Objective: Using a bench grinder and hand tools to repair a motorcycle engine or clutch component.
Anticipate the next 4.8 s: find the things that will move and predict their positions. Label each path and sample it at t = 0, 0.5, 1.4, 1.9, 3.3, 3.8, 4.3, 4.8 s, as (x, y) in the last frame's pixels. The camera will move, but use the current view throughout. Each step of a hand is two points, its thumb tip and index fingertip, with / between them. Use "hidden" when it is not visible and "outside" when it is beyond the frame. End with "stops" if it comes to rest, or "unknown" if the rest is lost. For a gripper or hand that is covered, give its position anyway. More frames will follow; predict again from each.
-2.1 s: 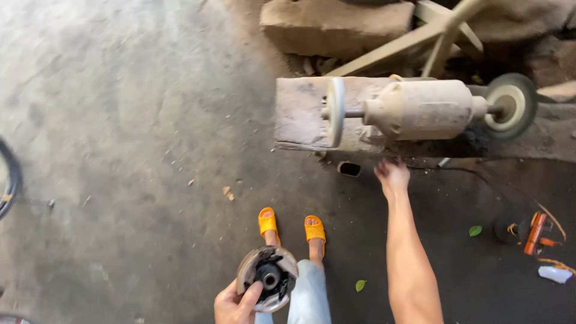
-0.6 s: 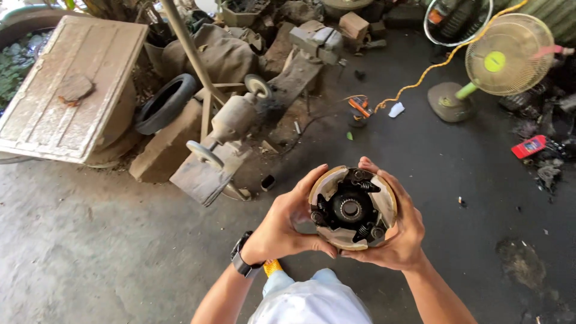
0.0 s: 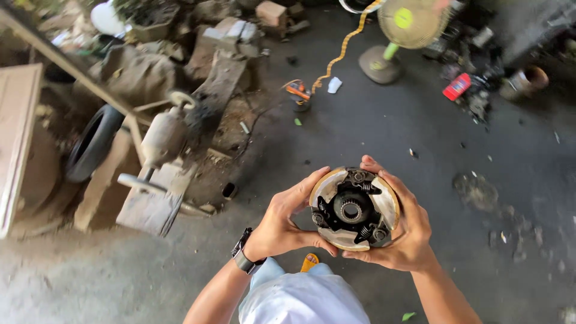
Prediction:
round centrifugal clutch assembly: (354, 210) (367, 224) outside outside outside outside outside outside
left hand: (332, 253)/(326, 166) (325, 231)/(355, 217) outside outside outside outside outside outside
right hand: (345, 252)/(382, 171) (332, 237)/(420, 225) outside outside outside outside outside outside

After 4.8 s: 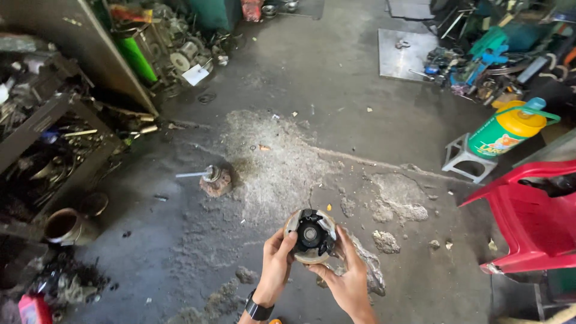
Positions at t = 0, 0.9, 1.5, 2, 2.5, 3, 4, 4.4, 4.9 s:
round centrifugal clutch assembly: (311, 236) (333, 268) (298, 263) (289, 246) (280, 215) (301, 220) (462, 228) (506, 214) (523, 186)
left hand: (293, 236)/(299, 226) (313, 271)/(318, 266) (276, 268)/(284, 253) (268, 244)/(278, 234) (262, 213)/(269, 208) (286, 215)/(292, 217) (457, 225)/(445, 209) (509, 243)/(490, 183) (508, 215)/(519, 155)
right hand: (310, 268)/(339, 227) (346, 299)/(362, 251) (321, 311)/(339, 253) outside/(193, 225) (340, 319)/(341, 305) (325, 280)/(343, 240) (458, 259)/(475, 221) (507, 245)/(517, 206) (515, 213)/(551, 169)

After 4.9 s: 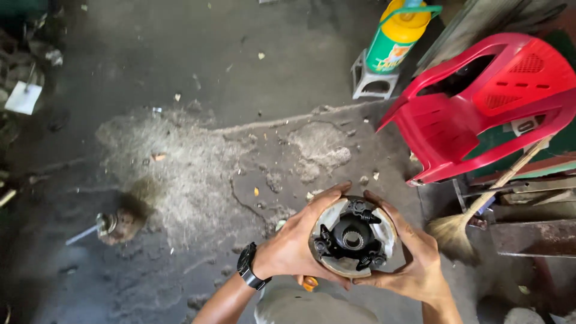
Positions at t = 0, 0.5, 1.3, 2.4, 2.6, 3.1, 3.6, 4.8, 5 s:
round centrifugal clutch assembly: (354, 238) (343, 170) (411, 12) outside outside outside outside outside outside
left hand: (343, 288)/(340, 192) (336, 215)/(336, 129) (400, 46)/outside outside outside outside outside outside outside
right hand: (352, 279)/(381, 199) (341, 211)/(370, 136) (400, 50)/outside outside outside outside outside outside outside

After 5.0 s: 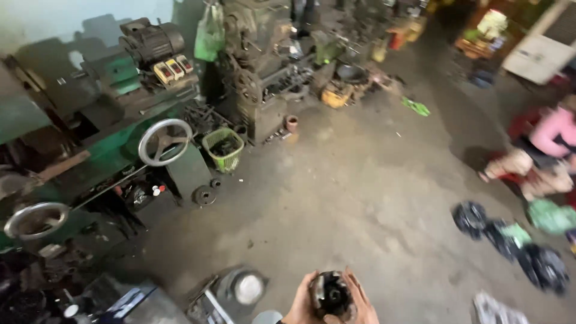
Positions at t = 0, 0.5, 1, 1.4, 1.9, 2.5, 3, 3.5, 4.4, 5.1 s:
round centrifugal clutch assembly: (332, 295) (384, 174) (435, 106) (475, 37) (509, 24) (506, 36) (494, 25) (465, 10) outside outside
left hand: (317, 270)/(339, 278) (380, 156)/(387, 155) (434, 92)/(441, 96) (464, 32)/(477, 31) (501, 19)/(510, 20) (504, 23)/(509, 24) (496, 7)/(499, 11) (457, 9)/(461, 8) outside unknown
right hand: (329, 313)/(348, 273) (381, 186)/(389, 178) (429, 114)/(439, 106) (484, 61)/(482, 60) (505, 47)/(504, 47) (508, 45)/(505, 47) (495, 32)/(490, 34) (465, 5)/(462, 7) outside outside

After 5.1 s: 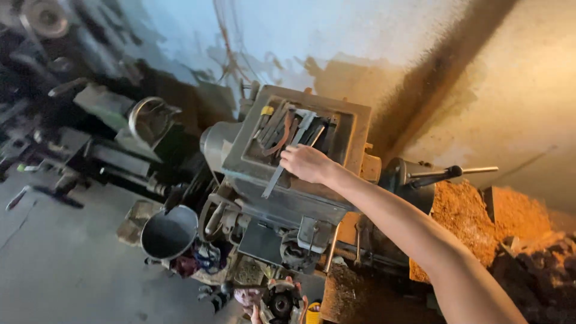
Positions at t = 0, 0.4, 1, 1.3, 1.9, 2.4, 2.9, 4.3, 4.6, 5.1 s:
round centrifugal clutch assembly: (326, 311) (304, 284) (395, 295) (419, 298) (420, 305) (426, 312) (432, 314) (423, 295) (412, 267) (410, 267)
thin metal hand file: (290, 140) (365, 182) outside outside outside outside outside (480, 306) (497, 317) (470, 317)
right hand: (293, 166)/(289, 164) (352, 202)/(352, 182) outside outside outside outside outside (442, 321)/(436, 320) outside/(477, 323) outside

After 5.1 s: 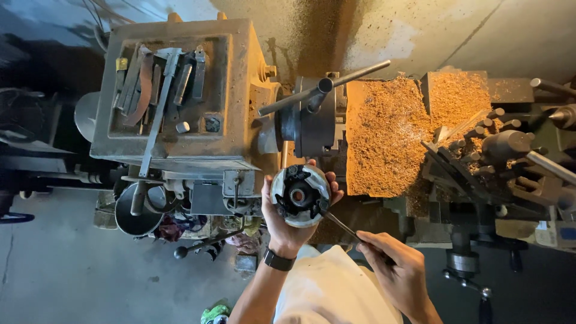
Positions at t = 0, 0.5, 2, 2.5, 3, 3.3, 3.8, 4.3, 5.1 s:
round centrifugal clutch assembly: (300, 195) (311, 208) hidden (286, 281) outside outside outside outside outside
thin metal hand file: (349, 231) (355, 245) (148, 82) (151, 104) hidden hidden hidden hidden hidden
small dark hammer: hidden hidden hidden hidden (276, 284) (276, 284) (276, 284) (276, 284) (259, 285)
left hand: (265, 175)/(312, 160) (279, 176)/(333, 178) unknown
right hand: (362, 248)/(362, 232) (357, 252)/(358, 242) (172, 97)/(180, 88) outside/(283, 271) outside outside outside outside (275, 268)/(276, 266)

